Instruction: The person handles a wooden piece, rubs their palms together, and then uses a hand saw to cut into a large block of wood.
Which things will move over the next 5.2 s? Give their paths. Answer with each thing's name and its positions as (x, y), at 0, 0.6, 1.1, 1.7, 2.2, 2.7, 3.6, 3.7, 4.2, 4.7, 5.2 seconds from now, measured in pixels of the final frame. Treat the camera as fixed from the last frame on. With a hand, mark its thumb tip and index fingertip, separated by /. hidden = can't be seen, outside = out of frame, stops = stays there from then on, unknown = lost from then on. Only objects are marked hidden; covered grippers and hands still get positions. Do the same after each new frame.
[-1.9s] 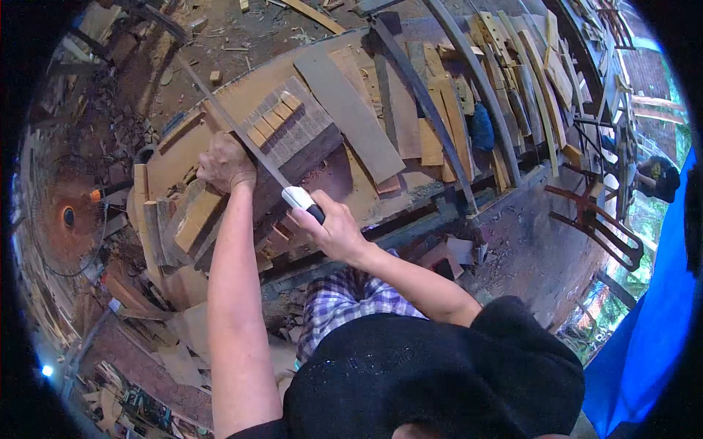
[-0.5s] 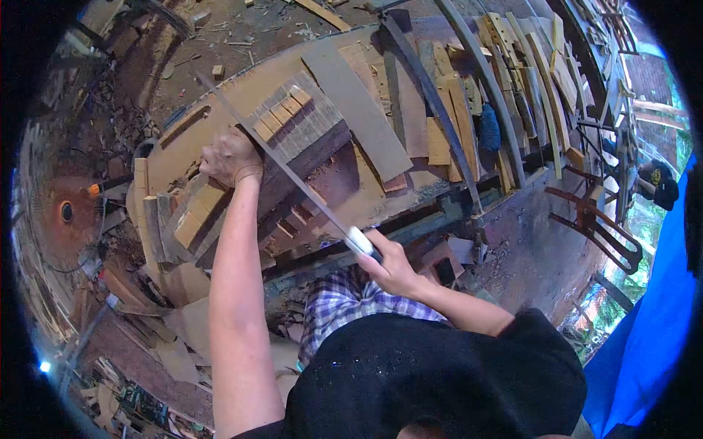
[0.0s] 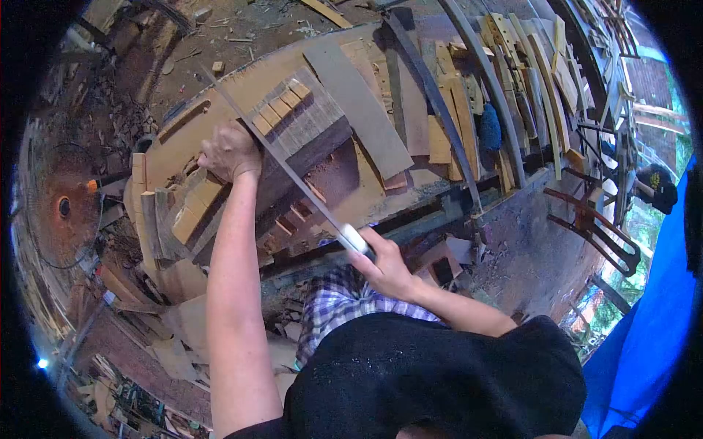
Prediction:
hand saw with white and black handle: (290, 173) (266, 148) (339, 112) (286, 148) (288, 163) (296, 169) (264, 138) (260, 136) (294, 159) (313, 179) (385, 113)
long notched light wood strip: (235, 153) (231, 146) (230, 152) (232, 159) (235, 158) (238, 162) (237, 165) (236, 164) (234, 162) (234, 161) (224, 163)
right hand: (342, 244)/(341, 225) (324, 226)/(331, 215) (412, 216)/(394, 214) (358, 217)/(362, 220) (352, 232)/(359, 227) (350, 230)/(354, 225) (326, 204)/(330, 195) (327, 202)/(330, 193) (344, 219)/(345, 211) (364, 248)/(366, 236) (443, 253)/(410, 224)

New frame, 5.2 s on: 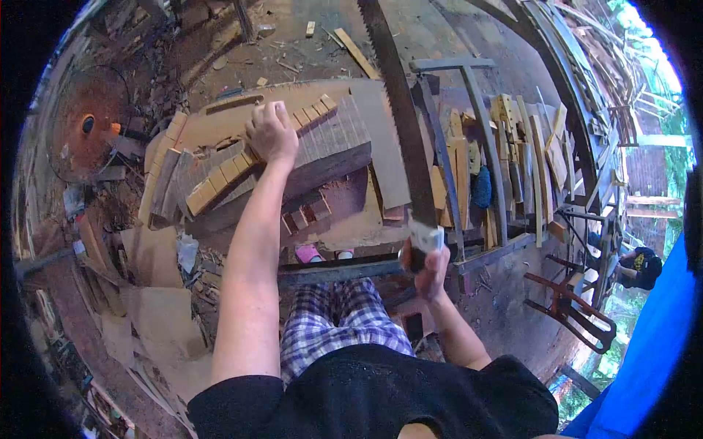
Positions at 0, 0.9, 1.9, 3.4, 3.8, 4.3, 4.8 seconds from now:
hand saw with white and black handle: (409, 134) (383, 100) stops
left hand: (283, 105)/(278, 108) (444, 394)/(470, 340) (473, 398)/(487, 344) (556, 372)/(554, 312) (547, 355)/(547, 301) (470, 300)/(471, 248) (468, 305)/(494, 240)
right hand: (433, 247)/(406, 232) (393, 133)/(394, 147) (385, 133)/(390, 151) stops

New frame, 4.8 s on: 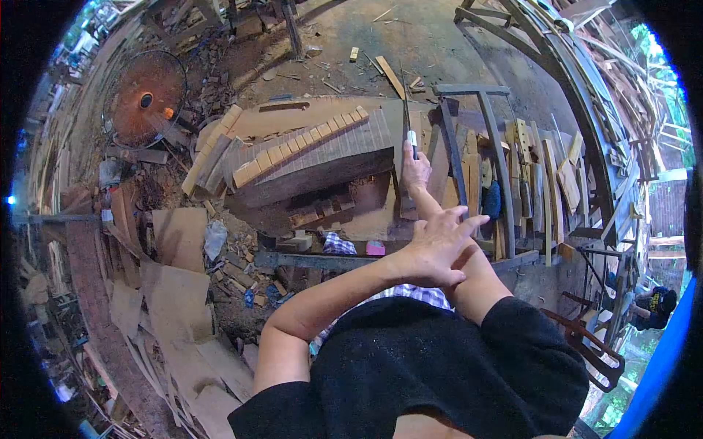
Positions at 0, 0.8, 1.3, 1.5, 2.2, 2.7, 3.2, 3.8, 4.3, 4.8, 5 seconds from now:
hand saw with white and black handle: (408, 114) (408, 115) (400, 119) (381, 130) (357, 126) (359, 130) (355, 121) (377, 158) (366, 152) (361, 143) (358, 135)
long notched light wood strip: (299, 143) (299, 143) (302, 145) (302, 146) (303, 156) (302, 157) stops
left hand: (460, 276)/(482, 216) (435, 266)/(469, 223) (304, 157)/(288, 133) (320, 143)/(306, 125) (334, 116)/(331, 113) (336, 117)/(332, 124) (335, 119)/(332, 126) (339, 113)/(332, 124) (335, 117)/(329, 126) (332, 120)/(330, 125) (331, 122)/(329, 126)
right hand: (408, 141)/(410, 159) (407, 143)/(410, 161) (419, 173)/(415, 187) (410, 185)/(406, 198) (388, 182)/(390, 197) (386, 183)/(387, 194) (379, 174)/(381, 181) (407, 219)/(406, 220) (391, 215)/(397, 214) (382, 201)/(389, 203) (380, 192)/(387, 196)

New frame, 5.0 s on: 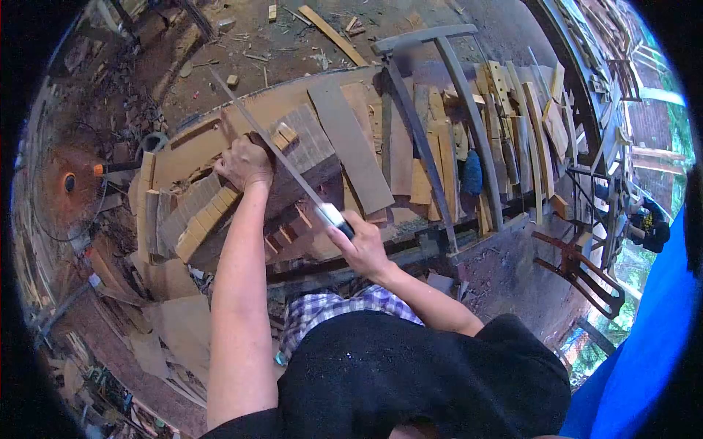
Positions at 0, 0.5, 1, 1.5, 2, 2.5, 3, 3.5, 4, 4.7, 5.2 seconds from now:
hand saw with white and black handle: (283, 160) (291, 162) (305, 178) (290, 164) (286, 163) (270, 141) (270, 141) (289, 163) (304, 183) (279, 150) (291, 166)
right hand: (332, 231)/(342, 226) (338, 232)/(342, 223) (353, 243)/(354, 237) (328, 234)/(337, 226) (324, 232)/(331, 225) (307, 204)/(314, 208) (311, 212)/(318, 214) (328, 233)/(334, 229) (337, 257)/(348, 244) (313, 228)/(323, 217) (324, 238)/(333, 226)

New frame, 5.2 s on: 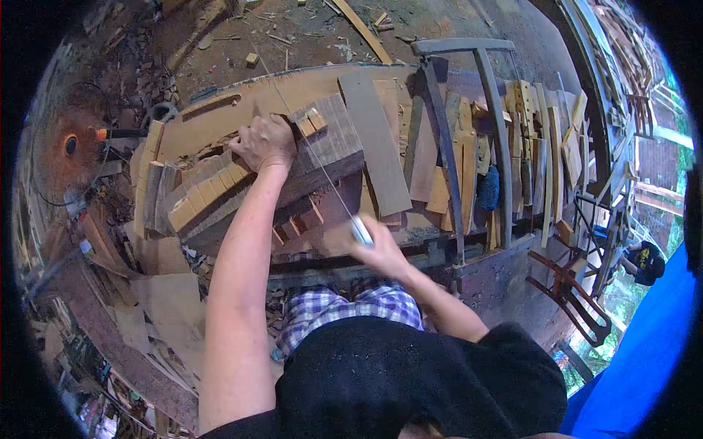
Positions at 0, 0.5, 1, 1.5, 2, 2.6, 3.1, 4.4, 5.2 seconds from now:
hand saw with white and black handle: (315, 156) (322, 173) (317, 166) (306, 135) (296, 122) (323, 175) (330, 182) (316, 161) (315, 163)
long notched light wood strip: (246, 168) (246, 167) (245, 167) (245, 168) (244, 164) (243, 161) (243, 159) (260, 158) (261, 152)
left hand: (271, 118)/(269, 125) (271, 117)/(270, 125) (272, 122)/(271, 130) (271, 117)/(268, 127) (271, 114)/(269, 126) (273, 112)/(271, 126) (271, 112)/(269, 127) (286, 149)/(275, 135) (281, 144)/(277, 141)
right hand: (341, 237)/(350, 225) (351, 257)/(359, 242) (347, 254)/(355, 239) (333, 231)/(342, 219) (323, 217)/(332, 206) (347, 257)/(357, 247) (364, 280)/(373, 263) (364, 242)/(374, 224) (363, 248)/(374, 228)

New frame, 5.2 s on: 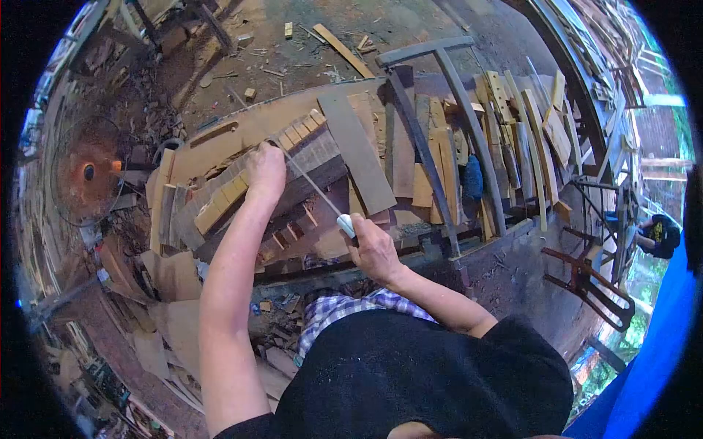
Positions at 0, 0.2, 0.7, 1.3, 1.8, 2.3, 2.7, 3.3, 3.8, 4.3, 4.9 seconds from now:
hand saw with white and black handle: (297, 166) (283, 149) (276, 139) (301, 167) (283, 145) (290, 154) (275, 133) (323, 120) (304, 133) (276, 157) (279, 167)
long notched light wood strip: (257, 167) (259, 165) (258, 166) (257, 165) (256, 165) (250, 157) (254, 157) (243, 167) (222, 189) (222, 189) (234, 183)
left hand: (271, 157)/(268, 155) (270, 158)/(269, 157) (273, 158)/(270, 153) (270, 155)/(269, 153) (270, 156)/(269, 154) (261, 149)/(261, 147) (266, 149)/(262, 147) (245, 183)/(227, 165) (188, 419)/(257, 409) outside (217, 230)/(201, 222)
right hand: (347, 238)/(353, 217) (328, 220)/(333, 201) (318, 211)/(327, 196) (342, 233)/(350, 217) (326, 211)/(333, 192) (340, 221)/(346, 203) (317, 190)/(324, 169) (394, 204)/(397, 187) (369, 213)/(375, 201) (347, 225)/(351, 215) (352, 233)/(356, 221)

